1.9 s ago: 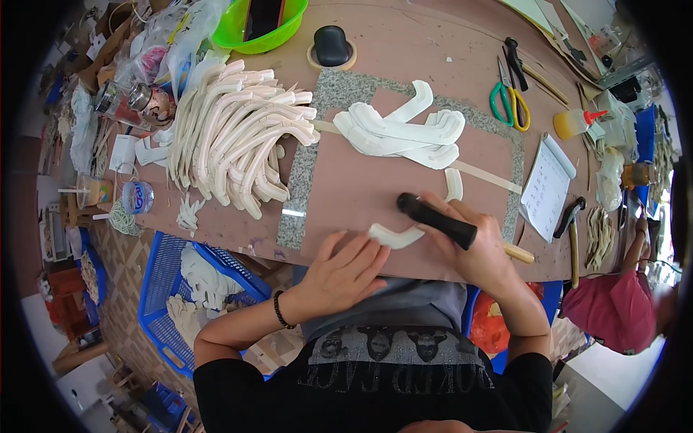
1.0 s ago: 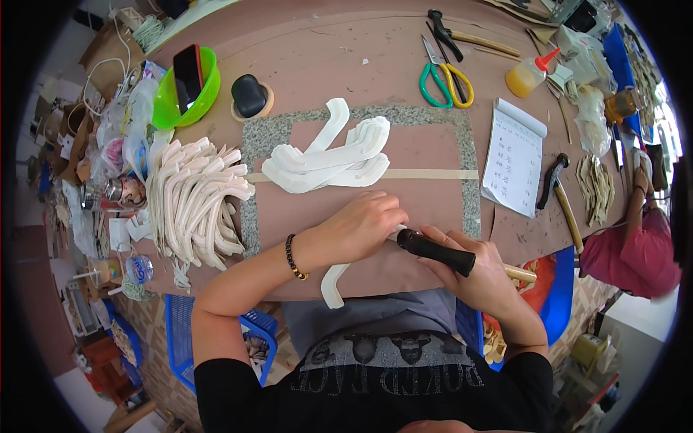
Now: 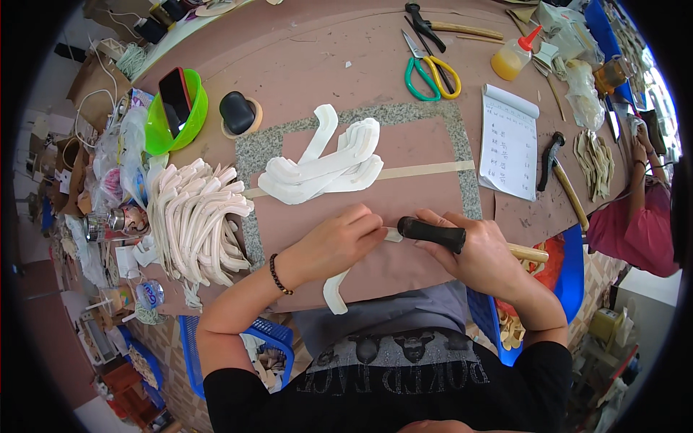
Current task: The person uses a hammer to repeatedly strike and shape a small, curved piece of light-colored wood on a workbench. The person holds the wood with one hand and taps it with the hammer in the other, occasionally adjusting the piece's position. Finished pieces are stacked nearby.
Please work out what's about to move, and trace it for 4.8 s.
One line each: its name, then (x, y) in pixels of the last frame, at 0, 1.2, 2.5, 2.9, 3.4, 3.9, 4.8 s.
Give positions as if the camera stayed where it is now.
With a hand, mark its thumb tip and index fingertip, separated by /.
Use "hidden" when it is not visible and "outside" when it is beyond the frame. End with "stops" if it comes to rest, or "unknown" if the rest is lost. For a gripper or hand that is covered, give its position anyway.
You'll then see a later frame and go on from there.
black-headed hammer with wooden handle: (437, 234) (412, 224) (410, 218) (401, 226) (432, 210) (418, 215) (408, 245)
curved cream-white strip: (339, 277) (358, 259) (375, 234) (369, 242) (397, 219) (382, 229) (370, 249)
left hand: (376, 243)/(381, 235) (364, 243)/(365, 230) (360, 254)/(369, 239) (360, 253)/(365, 238) (378, 248)/(388, 222) (365, 273)/(370, 242) (353, 273)/(352, 263)
right hand: (436, 249)/(417, 208) (400, 238)/(393, 203) (396, 234)/(383, 195) (399, 238)/(377, 204) (413, 218)/(409, 177) (416, 233)/(391, 196) (406, 252)/(380, 216)

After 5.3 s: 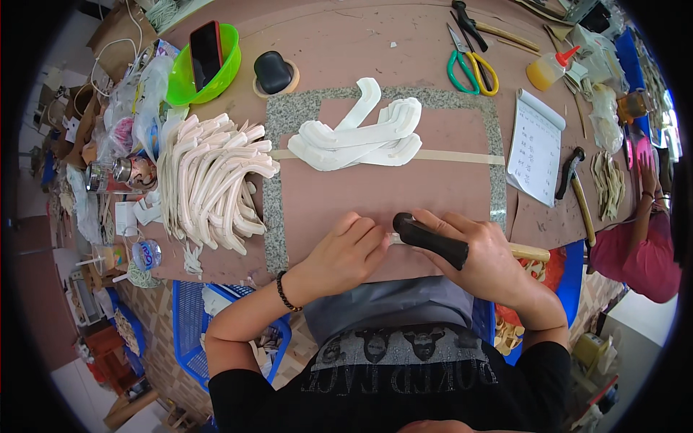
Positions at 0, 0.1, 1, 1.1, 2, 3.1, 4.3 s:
black-headed hammer with wooden handle: (435, 242) (428, 244) (421, 237) (419, 239) (419, 237) (405, 249) (478, 174)
curved cream-white strip: (396, 239) (392, 240) (385, 244) (384, 246) (383, 248) (374, 258) (368, 208)
left hand: (373, 255)/(384, 241) (375, 255)/(382, 240) (371, 252)/(372, 240) (373, 255)/(377, 243) (372, 263)/(374, 249) (388, 282)/(378, 262) (337, 226)/(330, 221)
right hand: (431, 255)/(415, 212) (428, 255)/(410, 215) (418, 249)/(405, 214) (422, 251)/(402, 212) (422, 249)/(394, 213) (414, 259)/(377, 232) (463, 193)/(464, 167)

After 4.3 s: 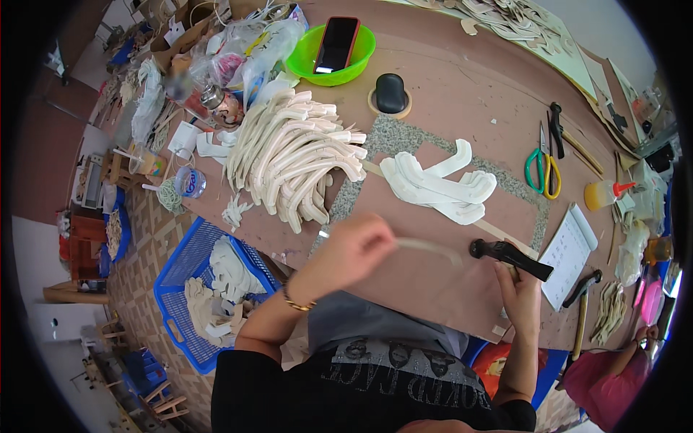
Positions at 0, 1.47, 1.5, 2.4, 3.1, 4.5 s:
black-headed hammer with wooden handle: (514, 258) (493, 225) (489, 232) (495, 284) (492, 283) (482, 283)
curved cream-white strip: (439, 187) (429, 247) (424, 263) (394, 246) (399, 242) (391, 255)
left hand: (391, 248)/(388, 242) (427, 244)/(425, 223) (428, 276)/(429, 254) (443, 278)/(450, 264) (431, 282)/(442, 269) (434, 281)/(443, 271)
right hand: (496, 268)/(505, 247) (474, 243)/(471, 217) (475, 247)/(473, 220) (477, 290)/(487, 260) (474, 288)/(482, 257) (476, 292)/(481, 254)

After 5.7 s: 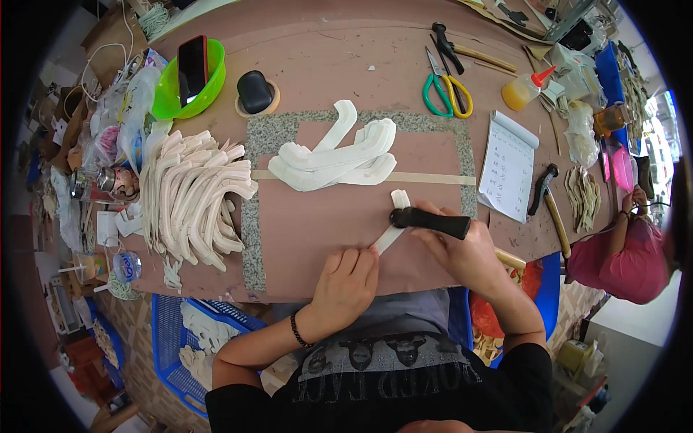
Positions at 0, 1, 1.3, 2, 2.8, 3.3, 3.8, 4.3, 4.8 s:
black-headed hammer with wooden handle: (435, 223) (430, 249) (424, 259) (407, 274) (396, 267) (382, 270) (427, 261) (444, 236) (444, 222)
curved cream-white strip: (387, 239) (389, 238) (389, 243) (394, 234) (392, 233) (395, 233) (365, 270) (348, 268) (349, 269)
left hand: (369, 271)/(371, 248) (363, 271)/(371, 258) (365, 280)/(372, 261) (342, 282)/(346, 272) (350, 294)/(354, 279) (352, 291)/(353, 276) (384, 236)/(393, 221) (386, 229)/(391, 222) (380, 238)/(389, 229)
right hand: (420, 236)/(419, 202) (426, 256)/(412, 212) (426, 263)/(408, 221) (406, 281)/(388, 241) (388, 279)/(372, 242) (373, 277)/(356, 244) (410, 278)/(407, 246) (425, 250)/(427, 221) (426, 235)/(427, 204)

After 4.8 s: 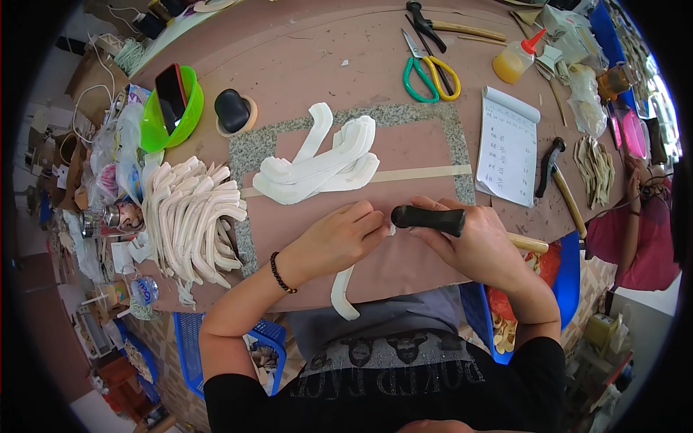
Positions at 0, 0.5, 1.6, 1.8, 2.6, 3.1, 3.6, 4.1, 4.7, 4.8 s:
black-headed hammer with wooden handle: (435, 220) (435, 232) (404, 223) (406, 223) (395, 228) (394, 225) (423, 221) (409, 223) (383, 248) (371, 245)
curved cream-white strip: (345, 275) (342, 288) (351, 269) (346, 289) (369, 239) (367, 238) (379, 232) (372, 235) (346, 249) (338, 256)
left hand: (374, 240)/(382, 230) (365, 248)/(376, 232) (362, 247)/(363, 232) (361, 248)/(363, 238) (363, 249)/(362, 240) (364, 252)/(362, 241) (359, 247)/(370, 231) (354, 268)/(363, 238) (337, 283)/(338, 253) (332, 288)/(330, 260)
right hand: (416, 236)/(415, 203) (426, 242)/(408, 201) (397, 237)/(385, 201) (399, 237)/(382, 200) (396, 240)/(373, 203) (391, 239)/(371, 203) (401, 240)/(395, 196) (407, 236)/(388, 200) (387, 252)/(352, 225) (382, 256)/(343, 229)

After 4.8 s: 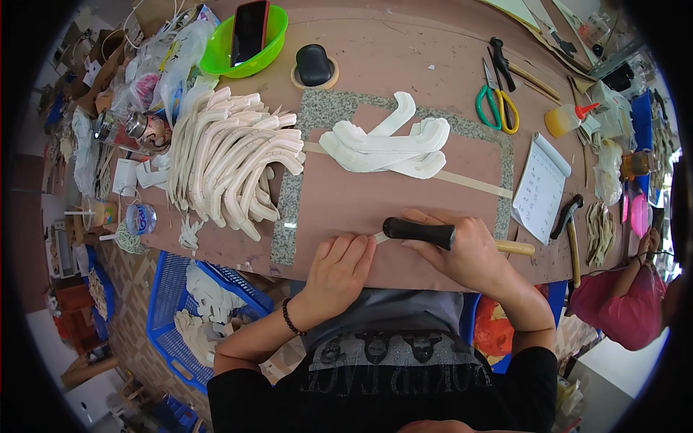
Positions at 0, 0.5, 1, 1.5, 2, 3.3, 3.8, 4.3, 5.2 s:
black-headed hammer with wooden handle: (424, 233) (399, 243) (417, 246) (407, 243) (400, 243) (392, 249) (383, 254) (385, 247) (465, 214)
curved cream-white strip: (379, 237) (365, 246) (383, 250) (372, 250) (367, 252) (362, 256) (359, 260) (359, 261) hidden
left hand: (361, 268)/(371, 238) (356, 265)/(360, 248) (360, 258)/(368, 249) (356, 261)/(364, 249) (356, 261)/(358, 247) (351, 279)/(356, 263) (366, 288)/(359, 269) (368, 286)/(361, 271) (381, 158)/(383, 143)
right hand: (428, 246)/(405, 209) (398, 251)/(378, 220) (423, 258)/(400, 220) (400, 255)/(393, 224) (395, 253)/(386, 224) (390, 255)/(374, 227) (386, 263)/(360, 232) (378, 265)/(370, 236) (448, 225)/(440, 195)

